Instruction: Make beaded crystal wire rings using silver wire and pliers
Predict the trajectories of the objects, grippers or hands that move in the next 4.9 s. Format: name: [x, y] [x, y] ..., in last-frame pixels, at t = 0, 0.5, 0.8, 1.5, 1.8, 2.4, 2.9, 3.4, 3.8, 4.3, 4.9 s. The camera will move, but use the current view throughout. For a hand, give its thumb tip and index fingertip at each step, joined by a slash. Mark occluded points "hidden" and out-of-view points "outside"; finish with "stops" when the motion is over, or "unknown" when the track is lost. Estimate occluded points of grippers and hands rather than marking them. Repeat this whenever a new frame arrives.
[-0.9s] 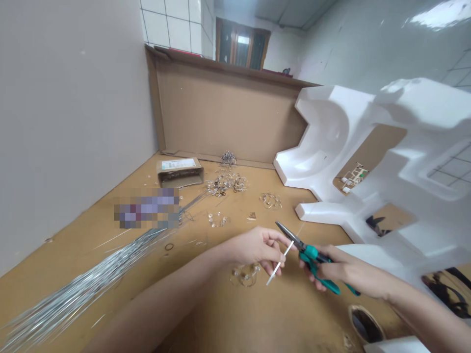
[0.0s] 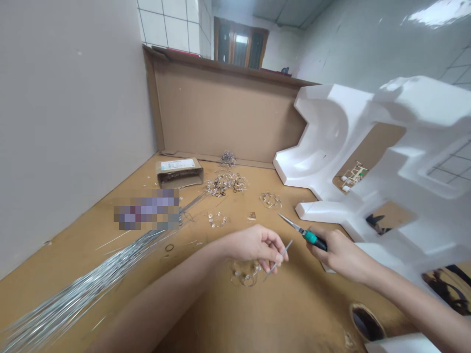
green-handled needle-nose pliers: [309, 236] [289, 262] [288, 264] [303, 265] [309, 266] [309, 238] [306, 240] [306, 241] [307, 243] [305, 245] [302, 244]
short flat silver wire strip: [280, 259] [275, 227] [277, 228] [253, 223] [250, 223] [274, 228] [280, 247] stops
left hand: [286, 261]/[283, 258] [282, 230]/[274, 228] [282, 234]/[277, 232] [255, 226]/[253, 225] [253, 226]/[251, 225] [280, 234]/[274, 232] [288, 248]/[284, 247] [289, 249]/[284, 248] [289, 252]/[284, 250] stops
right hand: [311, 248]/[316, 252] [301, 274]/[302, 275] [303, 276]/[302, 277] unknown

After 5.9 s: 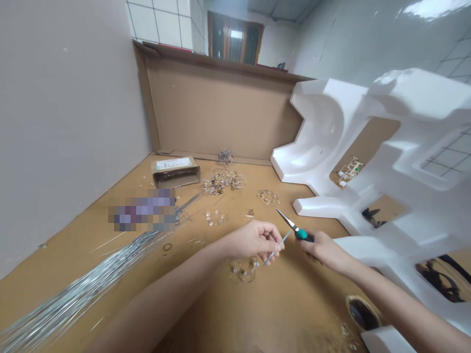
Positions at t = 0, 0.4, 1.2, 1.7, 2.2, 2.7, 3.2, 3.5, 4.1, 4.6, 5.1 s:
green-handled needle-nose pliers: [300, 233] [286, 243] [279, 243] stops
short flat silver wire strip: [277, 248] [249, 214] [244, 202] [241, 220] [241, 216] [242, 209] [244, 212] [246, 215] [247, 217] [252, 215] [255, 211]
left hand: [289, 250]/[280, 248] [255, 213]/[252, 214] [247, 204]/[245, 203] [244, 220]/[242, 220] [247, 217]/[242, 217] [245, 209]/[243, 210] [244, 215]/[245, 216] [245, 219]/[246, 220] [248, 223]/[248, 223] [258, 220]/[252, 220] [259, 219]/[255, 217]
right hand: [298, 242]/[303, 248] [286, 247]/[289, 246] [276, 245]/[281, 238] [282, 233]/[282, 228] [256, 211]/[255, 205] [247, 205]/[245, 204] [242, 211]/[244, 211] [245, 214]/[247, 215] [246, 217]/[250, 220] [268, 227]/[267, 220] [289, 260]/[281, 237]

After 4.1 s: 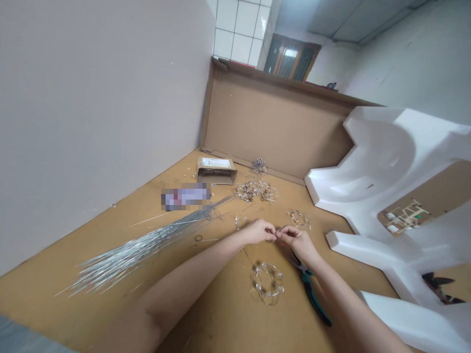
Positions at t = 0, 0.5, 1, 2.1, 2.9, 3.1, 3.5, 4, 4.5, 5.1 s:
green-handled needle-nose pliers: [305, 276] [305, 276] [308, 274] [323, 256] [327, 268] [325, 266] [325, 266] [326, 269] [332, 256] [305, 266]
short flat silver wire strip: [277, 232] [285, 232] [291, 229] [299, 249] [299, 257] [299, 257] [301, 258] [301, 261] [301, 256] [301, 256]
left hand: [277, 239]/[276, 239] [292, 240]/[283, 238] [296, 240]/[290, 236] [302, 258]/[299, 254] [303, 266]/[300, 262] [304, 267]/[301, 264] [305, 268]/[302, 264] [306, 271]/[302, 266] [304, 266]/[302, 263] [303, 263]/[301, 261]
right hand: [278, 232]/[280, 237] [301, 251]/[298, 242] [316, 296]/[309, 266] [333, 280]/[310, 253] [323, 281]/[320, 276] [319, 277]/[315, 271] [321, 280]/[312, 271] [320, 278]/[320, 278] [329, 266]/[327, 266] [304, 269]/[306, 265]

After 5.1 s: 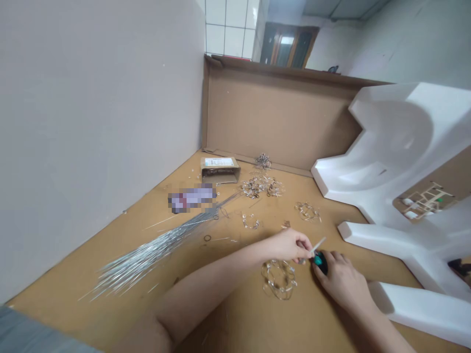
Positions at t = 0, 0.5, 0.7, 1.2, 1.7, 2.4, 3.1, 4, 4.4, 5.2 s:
green-handled needle-nose pliers: [318, 260] [330, 265] stops
short flat silver wire strip: [313, 250] [306, 243] [307, 242] [319, 245] [318, 248] [318, 247] [305, 249] [300, 255] [303, 251] [313, 241]
left hand: [315, 258]/[313, 255] [310, 248]/[308, 247] [308, 247]/[306, 248] [260, 202]/[257, 198] [260, 204]/[257, 200] [280, 209]/[276, 208] [304, 255]/[300, 254] [307, 256]/[301, 252] [306, 248]/[301, 245] [316, 254]/[311, 254]
right hand: [317, 263]/[319, 258] [314, 248]/[309, 243] [310, 242]/[305, 241] [321, 244]/[315, 243] [322, 244]/[316, 245] [321, 244]/[315, 244] [307, 254]/[303, 253] [301, 258]/[296, 258] [304, 255]/[299, 258] [325, 251]/[320, 242]

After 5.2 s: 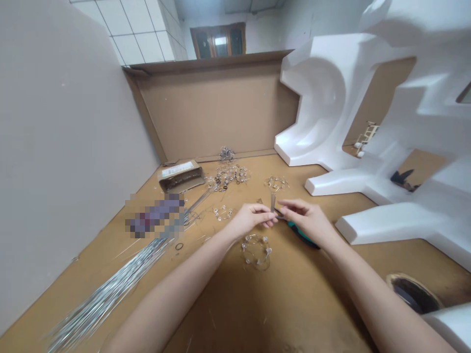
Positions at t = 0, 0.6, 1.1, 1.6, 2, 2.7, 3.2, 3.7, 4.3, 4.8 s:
green-handled needle-nose pliers: [294, 224] [294, 224] [294, 224] [294, 224] [294, 224] [294, 224] [294, 224] [293, 221] [301, 207] [293, 215]
short flat silver wire strip: [273, 206] [270, 223] [272, 220] [273, 219] [272, 220] [269, 215] [270, 212] [264, 211] [263, 219] [267, 228]
left hand: [277, 216]/[276, 218] [272, 228]/[272, 231] [274, 228]/[273, 231] [273, 224]/[274, 219] [275, 220]/[273, 219] [274, 207]/[270, 210] [276, 207]/[273, 209] [270, 205]/[266, 206] [271, 211]/[268, 211] [276, 221]/[274, 220]
right hand: [283, 209]/[280, 204] [272, 222]/[270, 227] [273, 221]/[272, 225] [274, 223]/[272, 227] [270, 225]/[270, 230] [270, 224]/[271, 229] [271, 222]/[272, 227] [306, 240]/[298, 213] [311, 225]/[290, 211] [304, 230]/[286, 219]

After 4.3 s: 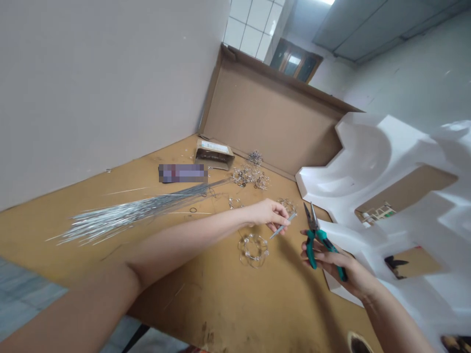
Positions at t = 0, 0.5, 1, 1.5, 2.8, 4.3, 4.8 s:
green-handled needle-nose pliers: [316, 235] [311, 237] [310, 240] [308, 241] [306, 245] [312, 242] [300, 245]
short flat silver wire strip: [283, 227] [286, 235] [283, 237] [282, 237] [280, 238] [283, 235] [279, 220]
left hand: [295, 225]/[288, 223] [300, 235]/[294, 233] [298, 237]/[293, 237] [295, 237]/[291, 237] [292, 240]/[288, 239] [295, 237]/[290, 235] [289, 216]/[284, 216]
right hand: [318, 253]/[302, 234] [315, 253]/[299, 238] [307, 252]/[298, 243] [305, 252]/[298, 244] [298, 254]/[296, 249] [302, 246]/[307, 254] [295, 249]/[294, 247]

